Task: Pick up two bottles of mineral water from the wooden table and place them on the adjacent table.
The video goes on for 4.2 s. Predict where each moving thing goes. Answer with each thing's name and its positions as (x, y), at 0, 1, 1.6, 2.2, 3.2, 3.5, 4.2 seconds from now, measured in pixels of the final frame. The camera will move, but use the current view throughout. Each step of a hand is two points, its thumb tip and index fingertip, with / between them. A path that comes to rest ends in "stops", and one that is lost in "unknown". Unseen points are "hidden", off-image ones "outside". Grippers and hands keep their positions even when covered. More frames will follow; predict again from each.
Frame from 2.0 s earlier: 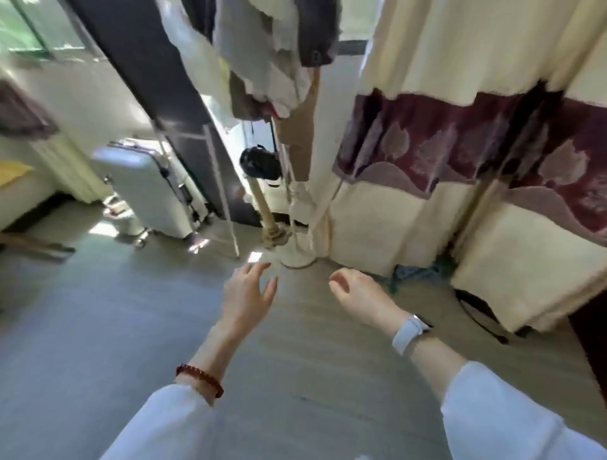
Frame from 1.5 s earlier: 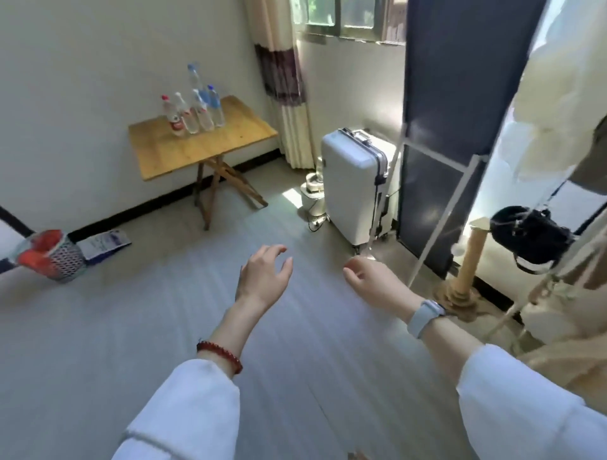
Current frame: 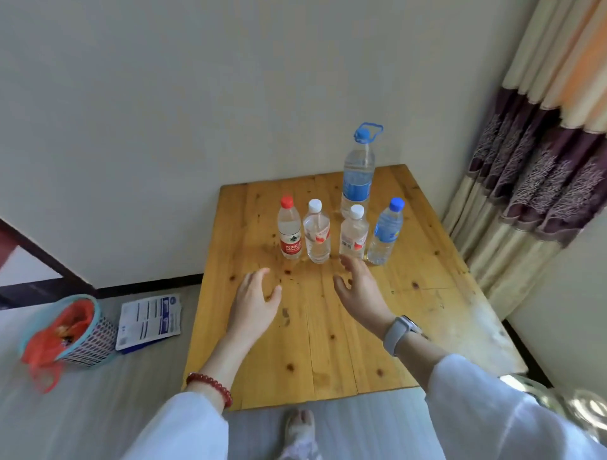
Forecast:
small water bottle with red cap: (289, 230) (287, 237) outside hidden hidden hidden hidden
small water bottle with white cap: (317, 232) (318, 251) outside hidden hidden hidden hidden
left hand: (279, 282)/(269, 264) (297, 243)/(290, 220) outside unknown
right hand: (336, 274)/(340, 252) (306, 246)/(332, 229) outside unknown

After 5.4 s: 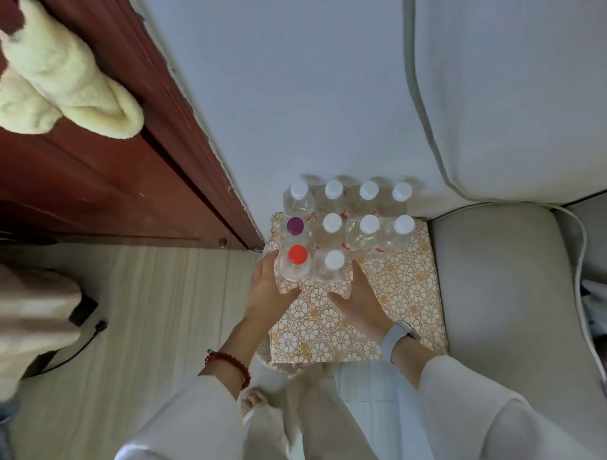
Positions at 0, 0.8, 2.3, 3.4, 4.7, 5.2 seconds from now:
right hand: (326, 291)/(350, 255) outside unknown

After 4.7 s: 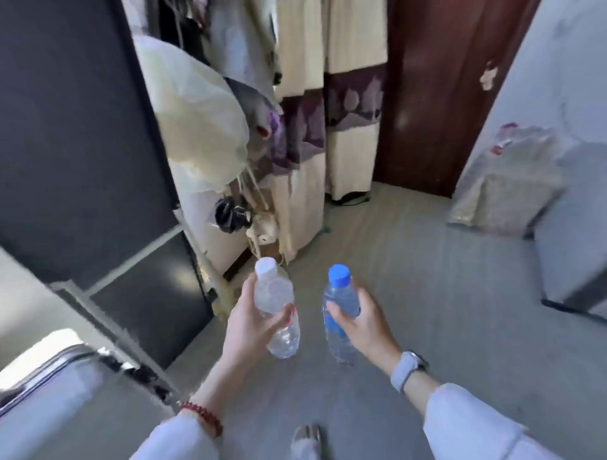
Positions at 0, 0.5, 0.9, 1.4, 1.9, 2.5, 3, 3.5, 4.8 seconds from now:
small water bottle with white cap and red-white label: (276, 307) (459, 157) (540, 135) (552, 108) (561, 97) (554, 121) (550, 120) (542, 122) (548, 111)
small water bottle with blue cap: (341, 314) (498, 176) (575, 150) (587, 116) (589, 93) (567, 121) (561, 123) (552, 123) (558, 111)
left hand: (298, 302)/(273, 273) (460, 179)/(448, 160) (534, 154)/(524, 142) (545, 125)/(535, 116) (555, 113)/(543, 106) (548, 140)/(540, 132) (541, 136)/(538, 131) (533, 138)/(532, 132) (510, 115)/(506, 114)
right hand: (333, 303)/(338, 290) (480, 190)/(492, 184) (557, 162)/(566, 162) (572, 128)/(577, 128) (575, 111)/(580, 104) (553, 136)/(556, 134) (552, 136)/(552, 134) (543, 133)/(545, 132) (525, 112)/(521, 114)

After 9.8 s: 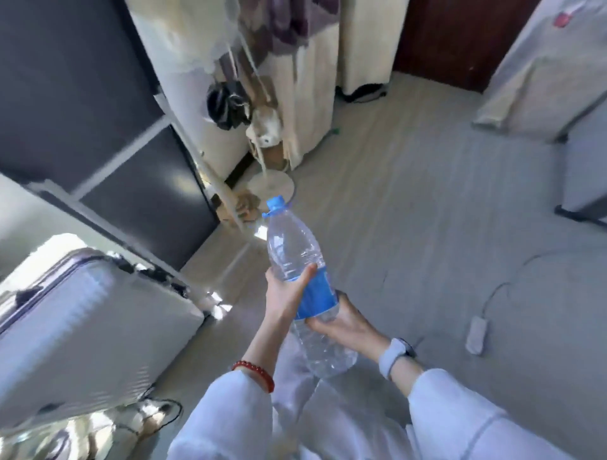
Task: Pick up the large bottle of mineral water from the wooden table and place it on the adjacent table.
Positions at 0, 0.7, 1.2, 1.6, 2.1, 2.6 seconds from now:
large water bottle with blue handle: (306, 286) (472, 111) (541, 44) outside outside outside
left hand: (315, 265)/(292, 265) (494, 99)/(468, 112) (553, 42)/(542, 37) outside outside outside
right hand: (302, 325)/(311, 299) (463, 122)/(466, 136) (526, 59)/(525, 70) (571, 7)/(578, 8) outside outside

